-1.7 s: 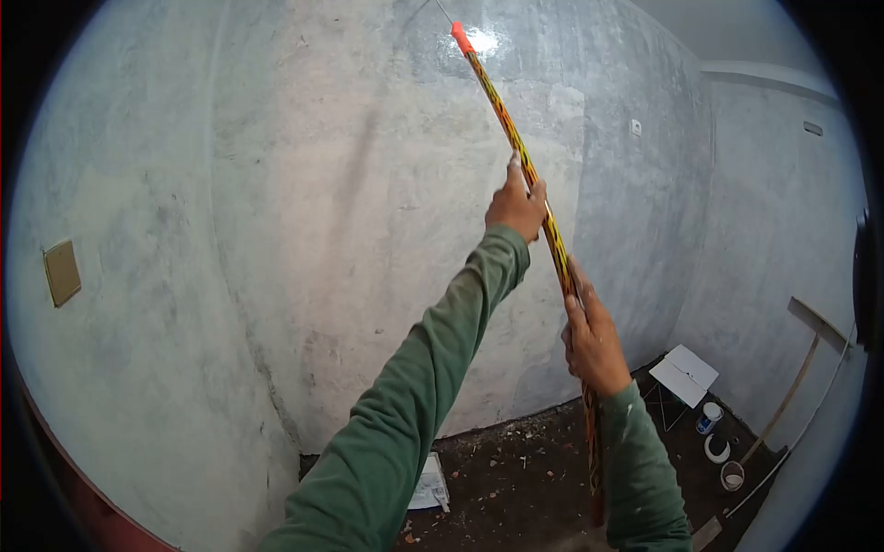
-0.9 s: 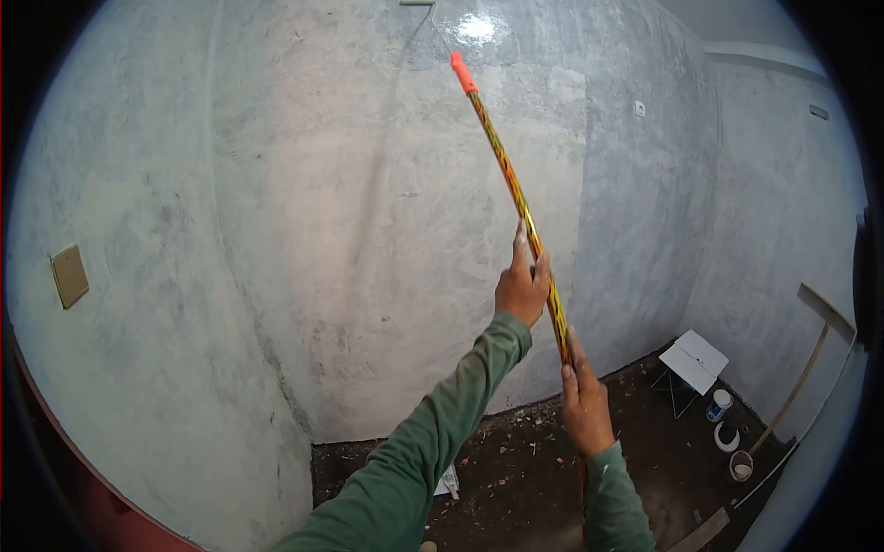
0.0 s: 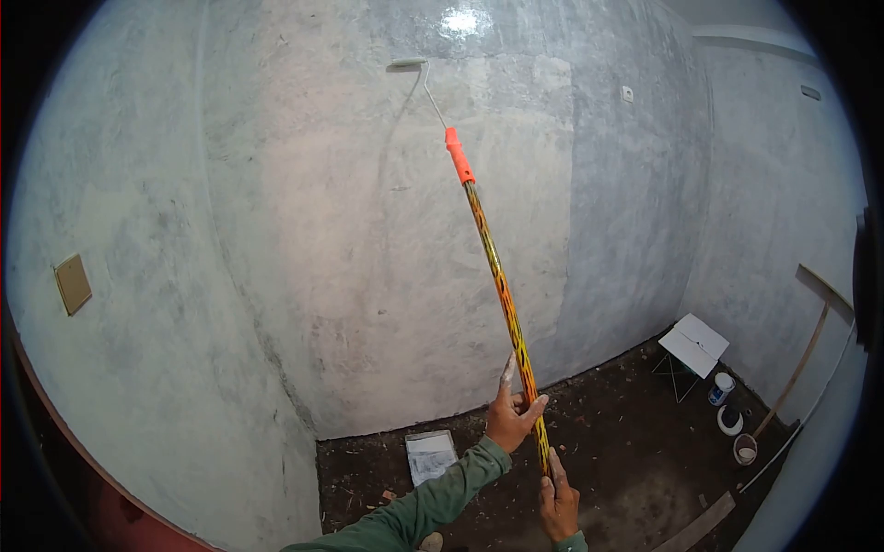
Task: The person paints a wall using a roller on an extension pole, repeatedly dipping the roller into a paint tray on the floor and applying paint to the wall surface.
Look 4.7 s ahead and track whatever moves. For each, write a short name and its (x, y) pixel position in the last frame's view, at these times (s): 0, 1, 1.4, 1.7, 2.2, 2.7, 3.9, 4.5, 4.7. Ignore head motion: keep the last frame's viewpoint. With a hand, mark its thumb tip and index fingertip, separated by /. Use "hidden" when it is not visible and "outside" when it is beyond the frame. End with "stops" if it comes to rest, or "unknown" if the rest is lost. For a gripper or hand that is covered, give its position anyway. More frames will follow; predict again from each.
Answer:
paint roller on yellow patterned extension pole: (506, 298) (522, 274) (530, 261) (528, 211) (515, 137) (504, 119) (509, 233) (505, 252) (509, 262)
left hand: (543, 396)/(510, 358) (560, 360)/(528, 324) (567, 342)/(533, 306) (566, 280)/(531, 245) (546, 173)/(515, 149) (529, 149)/(501, 125) (541, 304)/(513, 271) (536, 324)/(508, 293) (533, 329)/(509, 297)
right hand: (547, 480)/(556, 450) (571, 442)/(578, 412) (580, 428)/(587, 396) (583, 378)/(589, 343) (567, 260)/(572, 228) (551, 227)/(553, 199) (556, 388)/(564, 355) (548, 411)/(558, 377) (550, 428)/(561, 395)

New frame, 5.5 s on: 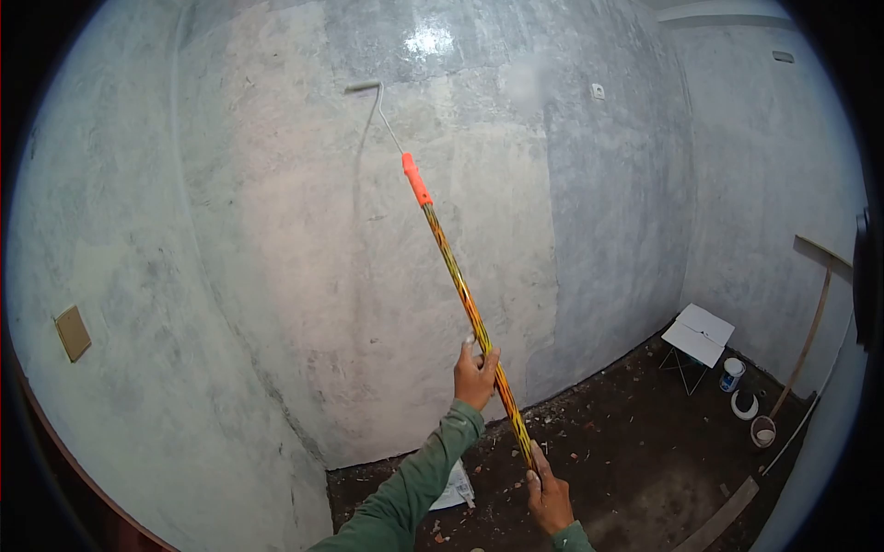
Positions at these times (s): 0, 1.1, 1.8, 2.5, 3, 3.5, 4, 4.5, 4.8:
paint roller on yellow patterned extension pole: (472, 313) (473, 307) (451, 213) (472, 297) (457, 206) (477, 288) (497, 308) (500, 280) (489, 221)
left hand: (497, 350)/(476, 336) (500, 344)/(476, 331) (472, 234)/(458, 229) (498, 345)/(483, 335) (471, 217)/(469, 224) (498, 322)/(486, 318) (526, 357)/(510, 347) (522, 311)/(511, 310) (509, 241)/(498, 249)
right hand: (533, 476)/(540, 444) (533, 467)/(541, 435) (511, 372)/(517, 337) (530, 455)/(532, 430) (510, 355)/(515, 320) (534, 440)/(538, 410) (557, 473)/(560, 447) (559, 432)/(563, 402) (548, 370)/(553, 335)

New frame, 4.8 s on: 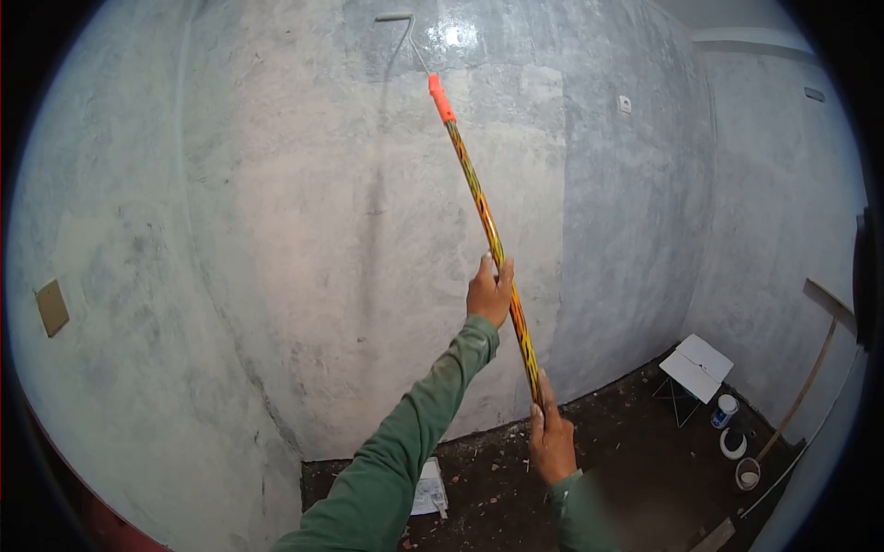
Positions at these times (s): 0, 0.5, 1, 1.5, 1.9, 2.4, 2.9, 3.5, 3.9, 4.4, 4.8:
paint roller on yellow patterned extension pole: (492, 235) (483, 139) (490, 216) (497, 314) (514, 321) (522, 302) (532, 226) (527, 127) (534, 228) (535, 314) (546, 319)
left hand: (512, 260)/(499, 266) (508, 179)/(478, 158) (523, 298)/(495, 268) (522, 360)/(491, 332) (541, 378)/(511, 347) (548, 356)/(519, 327) (543, 351)/(516, 318) (503, 367)/(478, 336) (522, 370)/(503, 344) (557, 354)/(551, 351) (570, 370)/(563, 365)
right hand: (537, 411)/(548, 374) (523, 267)/(527, 231) (533, 382)/(543, 347) (539, 488)/(551, 457) (556, 502)/(566, 473) (564, 477)/(573, 446) (574, 367)/(581, 331) (567, 227)/(572, 190) (577, 371)/(585, 336) (577, 484)/(588, 454) (586, 495)/(595, 467)

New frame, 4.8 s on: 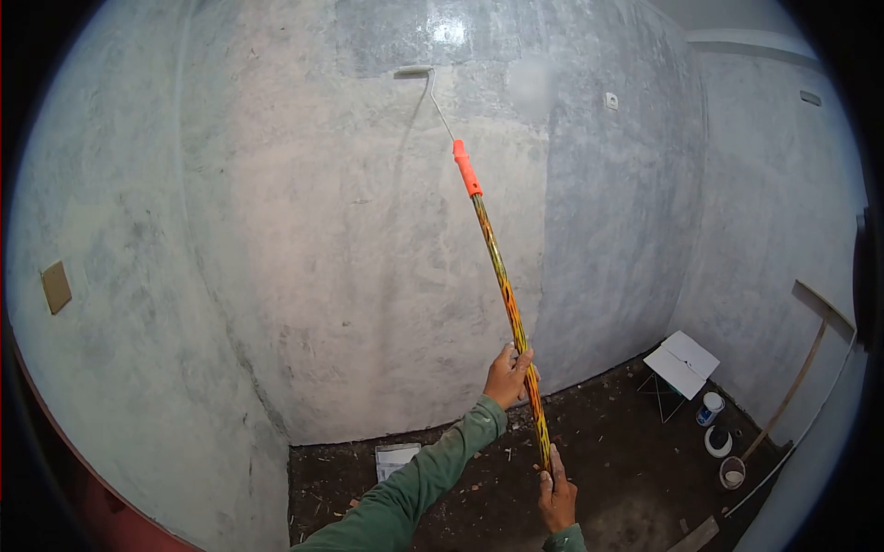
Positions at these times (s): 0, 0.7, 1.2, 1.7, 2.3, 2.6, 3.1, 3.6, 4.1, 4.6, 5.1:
paint roller on yellow patterned extension pole: (510, 301) (516, 258) (513, 146) (494, 184) (441, 321) (431, 318) (413, 260) (388, 160) (399, 165) (420, 275) (434, 311)
left hand: (531, 350)/(527, 347) (528, 344)/(520, 328) (495, 340)/(488, 327) (476, 321)/(471, 306) (463, 379)/(464, 369) (448, 376)/(452, 365) (423, 305)/(427, 310) (399, 149)/(401, 162) (410, 159)/(410, 175) (443, 323)/(442, 321) (465, 382)/(458, 392)
right hand: (549, 475)/(557, 448) (559, 418)/(569, 386) (562, 272)/(567, 237) (542, 358)/(550, 325) (491, 498)/(496, 474) (477, 492)/(479, 469) (448, 429)/(455, 404) (411, 299)/(417, 258) (427, 315)/(436, 271) (460, 452)/(468, 422) (462, 492)/(474, 464)

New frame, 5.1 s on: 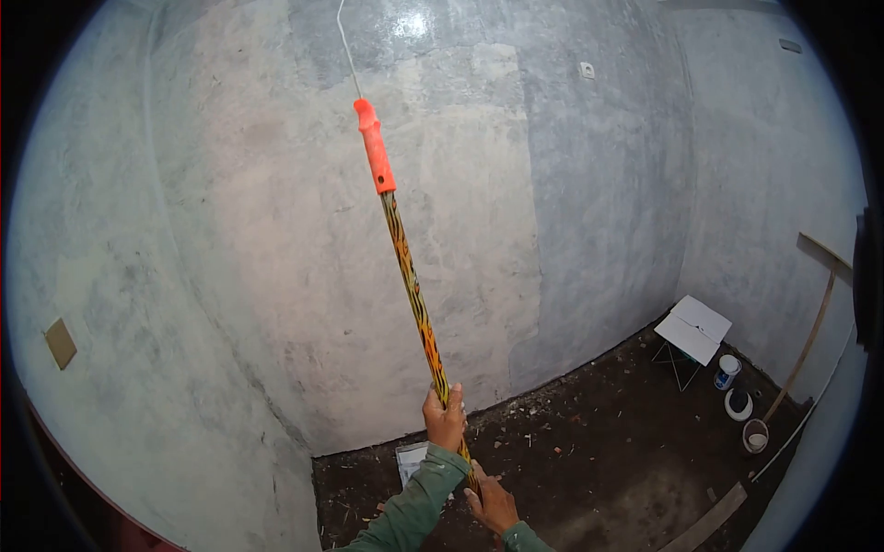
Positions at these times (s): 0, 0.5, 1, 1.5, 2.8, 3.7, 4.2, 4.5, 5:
paint roller on yellow patterned extension pole: (420, 315) (447, 344) (493, 445) (470, 482) outside (416, 538) (429, 541) (429, 540) (433, 548)
left hand: (458, 385)/(452, 395) (455, 438)/(451, 448) (437, 538)/(438, 543) outside outside outside outside stops
right hand: (472, 492)/(481, 463) (521, 354)/(525, 320) (525, 342)/(519, 349) (494, 419)/(504, 424) (458, 494)/(455, 503) (420, 506)/(422, 505) (427, 508)/(436, 502) (427, 505)/(436, 499) (431, 518)/(437, 515)

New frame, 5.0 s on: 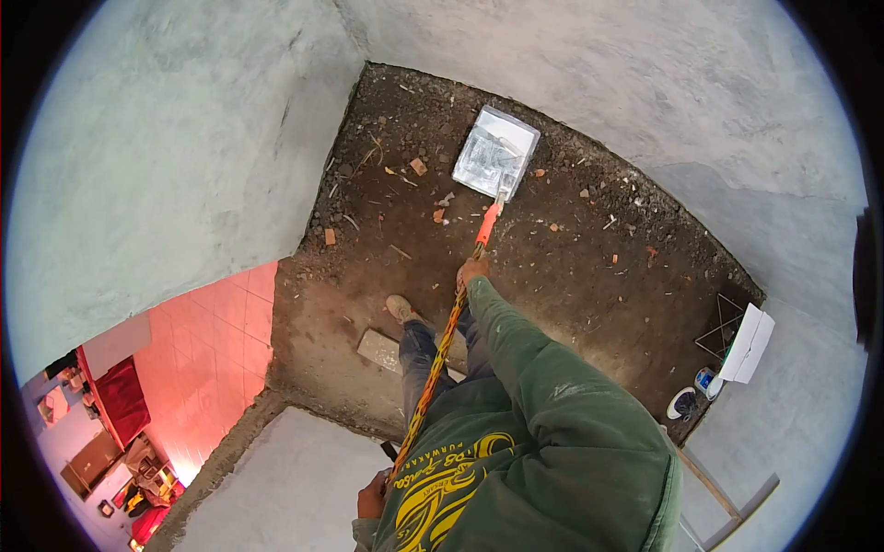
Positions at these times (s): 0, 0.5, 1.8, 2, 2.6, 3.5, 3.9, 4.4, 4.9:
paint roller on yellow patterned extension pole: (445, 342) (440, 349) (435, 356) (428, 367) (431, 357) (423, 372) (425, 388) (416, 386) (411, 374)
left hand: (397, 482)/(391, 469) (389, 491)/(387, 480) (382, 498)/(380, 491) (373, 517)/(374, 508) (377, 502)/(377, 495) (365, 523)/(369, 527) (370, 536)/(378, 539) (374, 543)/(380, 540) (367, 532)/(377, 536)
right hand: (467, 261)/(473, 255) (463, 273)/(469, 265) (458, 276)/(461, 275) (446, 296)/(455, 291) (453, 282)/(458, 280) (441, 306)/(455, 297) (439, 328)/(452, 320) (450, 308)/(427, 317) (423, 312)/(436, 297)

